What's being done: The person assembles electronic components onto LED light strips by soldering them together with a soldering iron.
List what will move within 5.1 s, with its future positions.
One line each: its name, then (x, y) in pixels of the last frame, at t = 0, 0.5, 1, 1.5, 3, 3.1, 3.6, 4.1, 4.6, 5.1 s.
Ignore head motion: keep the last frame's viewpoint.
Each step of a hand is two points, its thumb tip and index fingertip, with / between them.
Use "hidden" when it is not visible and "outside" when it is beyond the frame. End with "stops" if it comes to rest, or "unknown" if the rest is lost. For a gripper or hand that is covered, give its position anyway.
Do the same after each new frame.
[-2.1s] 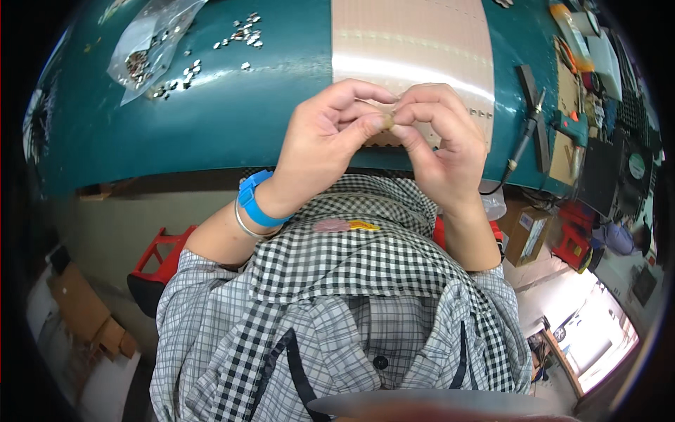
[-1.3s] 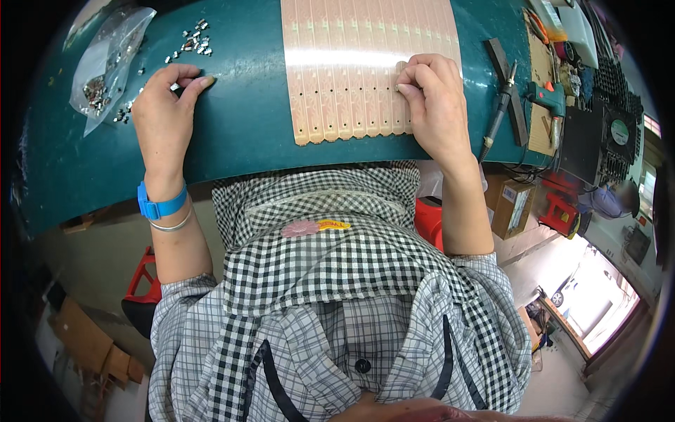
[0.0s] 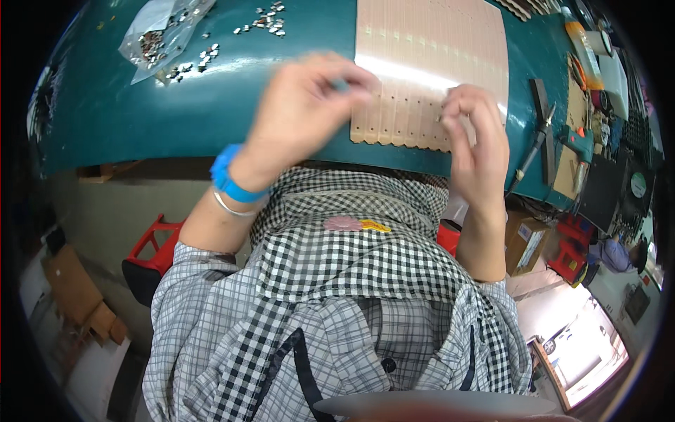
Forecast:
small silver connector: hidden hidden (352, 63) (405, 119) (441, 104) (441, 104) (427, 102) stops
small silver connector: hidden hidden hidden hidden (297, 46) (297, 46) (305, 51) (312, 54) (336, 61) (390, 99)
left hand: (364, 97)/(370, 85) (281, 32)/(274, 27) (346, 60)/(350, 54) (403, 113)/(397, 114) (359, 85)/(362, 70) (377, 99)/(378, 77) (296, 49)/(291, 39) (306, 50)/(304, 47) (326, 63)/(335, 55) (378, 92)/(385, 103)
right hand: (441, 122)/(449, 117) (446, 105)/(451, 100) (443, 106)/(448, 101) (414, 119)/(419, 113) (418, 103)/(420, 94) (398, 108)/(403, 98) (436, 100)/(442, 95) (424, 99)/(427, 93) (422, 98)/(424, 91) (397, 110)/(402, 101)

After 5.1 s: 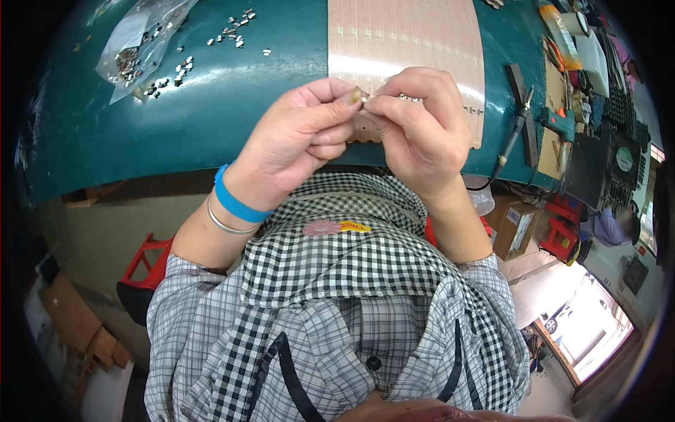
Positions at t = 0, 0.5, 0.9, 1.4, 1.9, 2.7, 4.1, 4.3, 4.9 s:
small silver connector: (266, 52) (273, 48) (278, 45) (285, 41) (356, 116) hidden hidden hidden hidden
left hand: (352, 92)/(361, 103) (274, 52)/(271, 40) (272, 51)/(268, 43) (286, 41)/(283, 39) (355, 113)/(348, 94) (261, 46)/(253, 45) (353, 84)/(365, 94) (354, 92)/(350, 81) (264, 44)/(262, 36)
right hand: (373, 109)/(377, 100) (390, 90)/(393, 87) (391, 90)/(392, 85) (384, 92)/(384, 87) (368, 118)/(366, 106) (380, 91)/(384, 86) (363, 102)/(366, 90) (362, 103)/(365, 88) (375, 92)/(379, 87)

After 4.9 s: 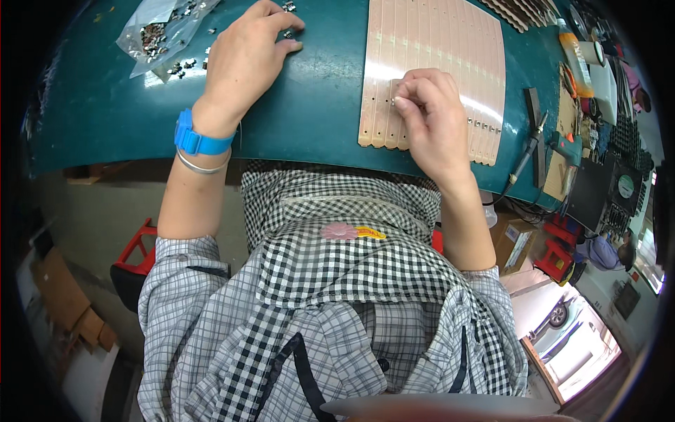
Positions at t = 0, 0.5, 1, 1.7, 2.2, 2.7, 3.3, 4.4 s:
small silver connector: hidden hidden hidden hidden (381, 116) (378, 97) hidden hidden
left hand: (295, 39)/(295, 31) (299, 43)/(293, 36) (296, 26)/(294, 18) (289, 19)/(295, 13) (375, 115)/(372, 86) (331, 74)/(326, 77) (338, 82)/(333, 85) (350, 91)/(342, 89)
right hand: (401, 101)/(406, 98) (391, 98)/(395, 92) (390, 94)/(393, 91) (388, 100)/(393, 97) (388, 119)/(384, 110) (391, 95)/(392, 92) (379, 99)/(381, 95) (387, 98)/(387, 95)

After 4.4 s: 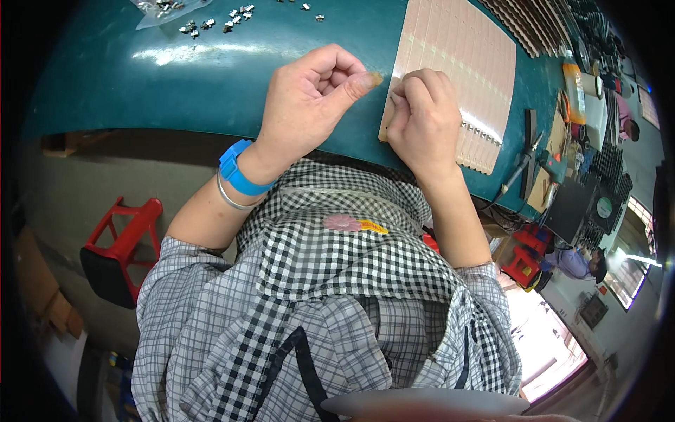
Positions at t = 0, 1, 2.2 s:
left hand: (376, 82)/(365, 79) (413, 138)/(411, 133) (335, 110)/(352, 92)
right hand: (402, 95)/(404, 93) (335, 185)/(331, 172) (491, 165)/(499, 147)

